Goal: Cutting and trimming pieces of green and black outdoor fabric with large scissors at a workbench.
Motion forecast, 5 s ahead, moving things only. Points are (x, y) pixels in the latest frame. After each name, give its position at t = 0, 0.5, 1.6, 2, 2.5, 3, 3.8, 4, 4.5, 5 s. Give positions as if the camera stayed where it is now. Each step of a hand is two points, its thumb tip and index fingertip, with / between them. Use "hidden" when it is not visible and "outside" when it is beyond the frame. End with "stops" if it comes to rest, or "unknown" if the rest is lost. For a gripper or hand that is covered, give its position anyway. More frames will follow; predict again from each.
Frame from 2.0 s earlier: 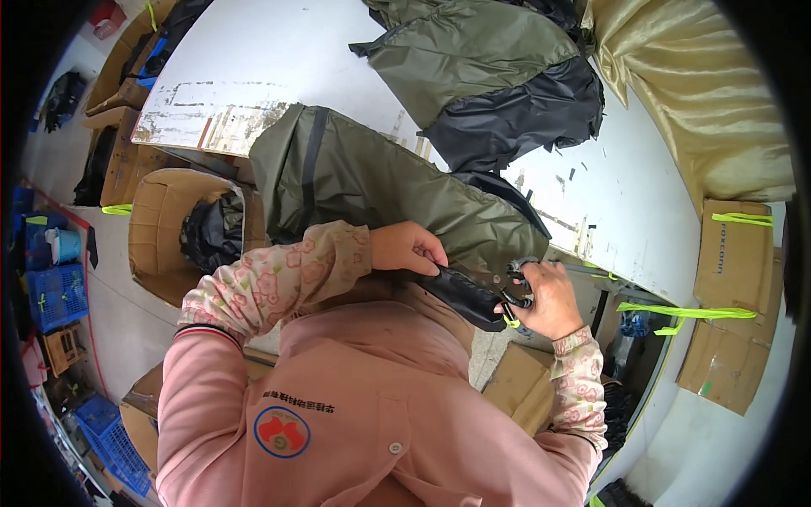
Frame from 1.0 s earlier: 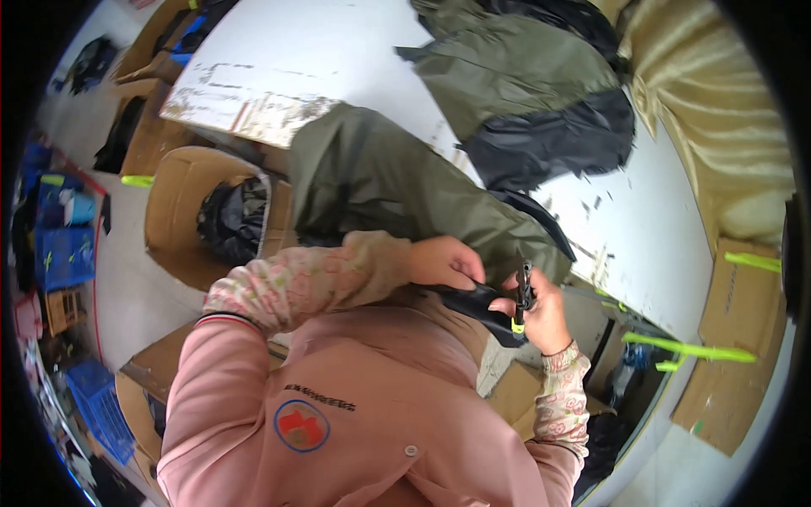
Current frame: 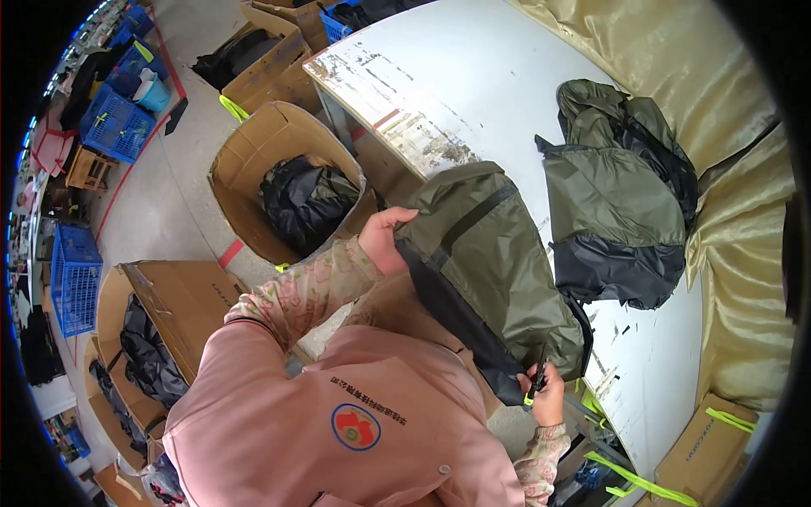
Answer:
large black-handled scissors: (540, 375) (566, 353) (558, 360) (595, 270) (637, 398) (594, 279) (663, 360) (650, 360) (635, 351) (627, 376)
green and black fabric piece: (488, 273) (402, 223) (356, 194) stops
green and black fabric piece: (616, 222) (616, 222) (514, 264) (465, 236) (489, 277) (477, 276) (497, 305) (490, 306) (486, 314) (476, 325)
left hand: (411, 213)/(444, 208) (239, 122)/(257, 113) (472, 248)/(488, 224) (429, 150)/(428, 115) (521, 245)/(518, 227) (549, 274)/(561, 266) (591, 328)/(592, 322) (599, 314)/(589, 330) (597, 345)/(612, 328) (570, 377)/(583, 363)
right hand: (522, 379)/(535, 379) (548, 360)/(555, 360) (538, 360)/(551, 348) (586, 273)/(601, 276) (621, 383)/(625, 390) (585, 293)/(595, 291) (632, 358)/(634, 359) (621, 354)/(630, 359) (604, 361)/(623, 353) (608, 402)/(639, 391)

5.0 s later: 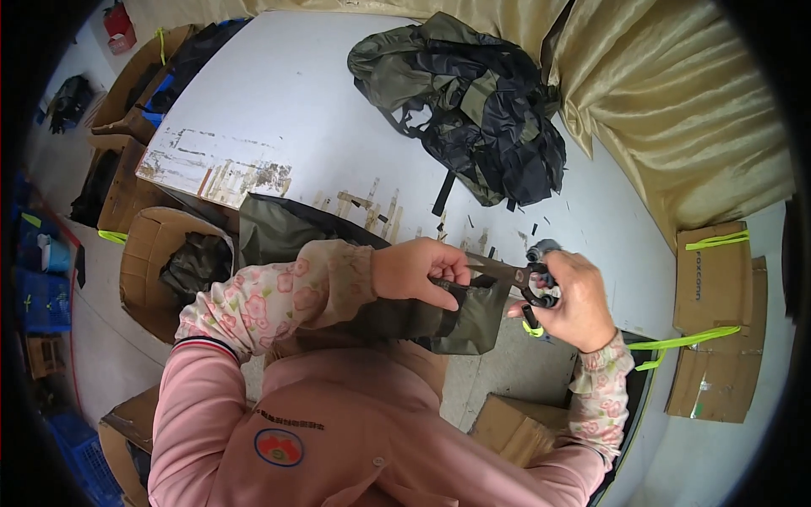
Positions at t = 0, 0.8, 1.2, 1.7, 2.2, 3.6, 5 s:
large black-handled scissors: (521, 275) (529, 305) (524, 305) (525, 306) (521, 304) (559, 283) (442, 262)
green and black fabric piece: (374, 311) (338, 246) (333, 244) (332, 244) (333, 244) (394, 286) (391, 302)
left hand: (454, 311)/(464, 290) (461, 317)/(469, 304) (461, 316)/(468, 304) (461, 314)/(471, 303) (467, 317)/(475, 304) (371, 236)/(375, 233) (387, 266)/(389, 257)
right hand: (517, 311)/(546, 281) (554, 328)/(570, 297) (538, 336)/(561, 300) (540, 337)/(564, 308) (541, 335)/(560, 306) (539, 295)/(550, 291) (448, 292)/(475, 266)

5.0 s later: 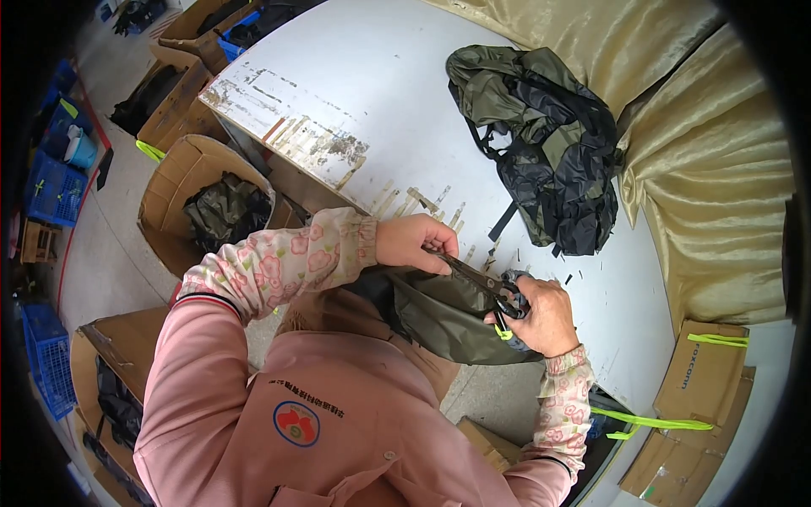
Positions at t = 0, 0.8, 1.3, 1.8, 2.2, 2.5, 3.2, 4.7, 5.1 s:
large black-handled scissors: (494, 288) (567, 323) (508, 313) (507, 340) (509, 333) (511, 328) (508, 326) (509, 323) (492, 327)
green and black fabric piece: (437, 311) (478, 249) (428, 203) (434, 212) (446, 218) (438, 218) (435, 217) (432, 215) (404, 231)
left hand: (445, 276)/(449, 268) (467, 208)/(476, 190) (434, 272)/(440, 263) (451, 299)/(468, 284) (457, 307)/(463, 297) (460, 311)/(467, 302) (462, 313)/(471, 306) (441, 271)/(449, 255) (342, 244)/(348, 227)
right hand: (491, 317)/(522, 300) (539, 331)/(551, 331) (489, 315)/(499, 319) (492, 340)/(502, 342) (500, 355)/(527, 346) (503, 353)/(531, 337) (504, 352)/(530, 336) (492, 330)/(500, 322) (479, 333)/(489, 326)

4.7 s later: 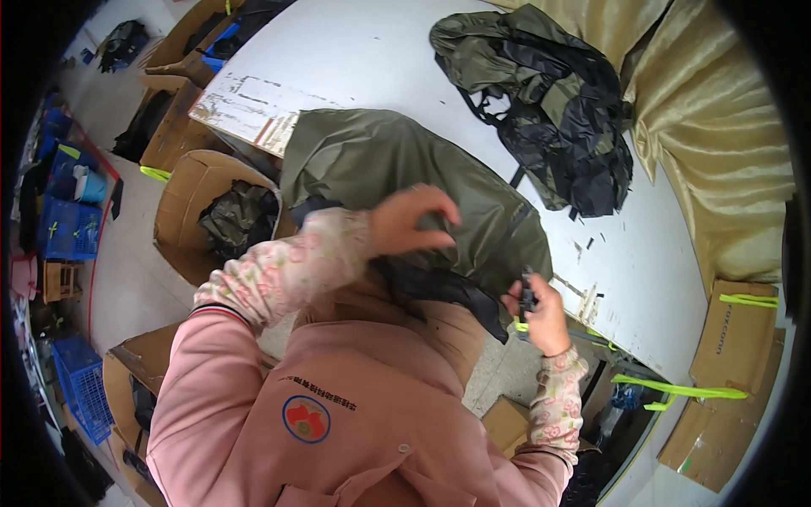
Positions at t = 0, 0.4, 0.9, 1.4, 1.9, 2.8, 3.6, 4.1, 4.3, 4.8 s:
large black-handled scissors: (527, 294) (510, 300) (548, 303) (559, 310) (554, 293) (545, 172) (548, 246) (696, 323) (713, 322) (439, 242)
green and black fabric piece: (424, 188) (419, 211) (435, 202) (448, 205) (423, 225) hidden hidden (228, 209) stops
green and black fabric piece with straps: hidden hidden hidden hidden hidden (547, 141) (520, 189) (539, 195) (474, 143) (426, 109)
left hand: (446, 246)/(452, 228) (346, 231)/(349, 213) (373, 213)/(378, 202) (376, 216)/(373, 213) (304, 183)/(299, 176) (435, 73)/(443, 47) (453, 153)/(469, 116) (495, 121)/(512, 102) (418, 65)/(437, 57) (372, 19)/(392, 10)
right hand: (509, 303)/(517, 293) (497, 308)/(507, 299) (529, 308)/(541, 308) (540, 312)/(552, 312) (542, 306)/(545, 297) (539, 182)/(555, 171) (524, 242)/(541, 239) (659, 297)/(679, 300) (678, 296)/(690, 300) (415, 248)/(441, 236)

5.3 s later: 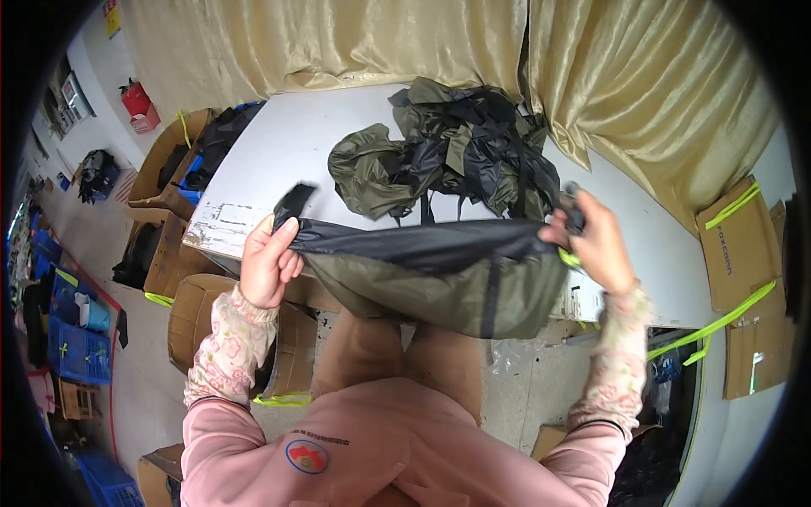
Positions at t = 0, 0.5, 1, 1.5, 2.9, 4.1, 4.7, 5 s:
large black-handled scissors: (572, 212) (468, 270) (469, 272) (494, 263) (403, 269) (410, 281) (481, 270) (491, 283)
green and black fabric piece with straps: (431, 273) (400, 295) (402, 302) (401, 299) (372, 310) (375, 315) (387, 312) (397, 310)
left hand: (292, 220)/(293, 231) (385, 274)/(384, 264) (386, 285)/(385, 270) (359, 280)/(355, 266) (365, 283)/(367, 274) (364, 289)/(365, 280) (341, 283)/(341, 273) (376, 285)/(379, 262)
right hand: (552, 234)/(569, 223) (470, 280)/(472, 265) (469, 286)/(473, 272) (481, 283)/(488, 272) (413, 297)/(439, 268) (418, 309)/(443, 283) (474, 293)/(483, 279) (476, 309)/(484, 295)

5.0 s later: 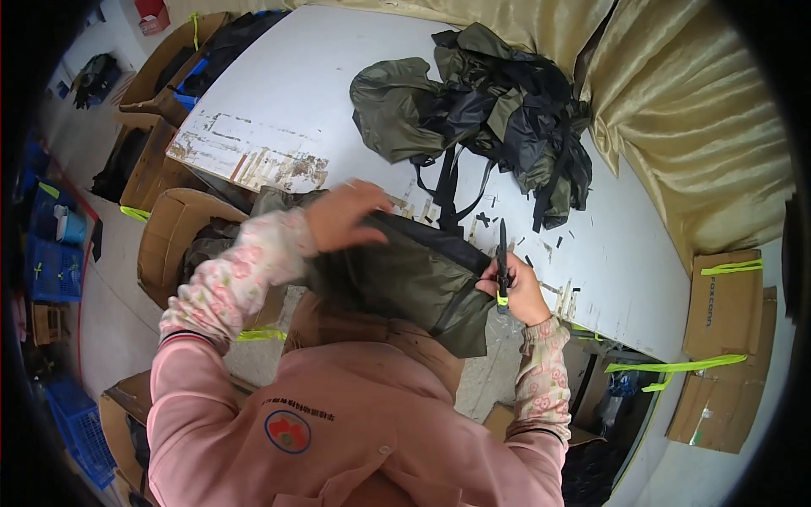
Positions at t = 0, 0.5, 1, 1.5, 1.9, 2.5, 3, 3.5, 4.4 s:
large black-handled scissors: (502, 264) (505, 293) (517, 306) (516, 306) (558, 284) (479, 254) (519, 279) (517, 289) (513, 290)
green and black fabric piece with straps: (395, 273) (368, 247) (365, 243) (363, 240) (447, 224) (391, 206) (392, 220) (391, 225) (390, 227)
left hand: (378, 240)/(387, 214) (462, 306)/(470, 292) (462, 309)/(472, 298) (460, 308)/(470, 297) (482, 152)/(488, 134) (451, 263)/(467, 251) (457, 278)/(470, 269) (458, 287)/(471, 276) (457, 293)/(471, 283)
right hand: (479, 288)/(491, 275) (508, 321)/(532, 300) (530, 336)/(550, 312) (527, 337)/(546, 318) (533, 299)/(547, 295) (486, 265)/(494, 255) (512, 295)/(535, 282) (528, 312)/(547, 289) (527, 312)/(543, 290)

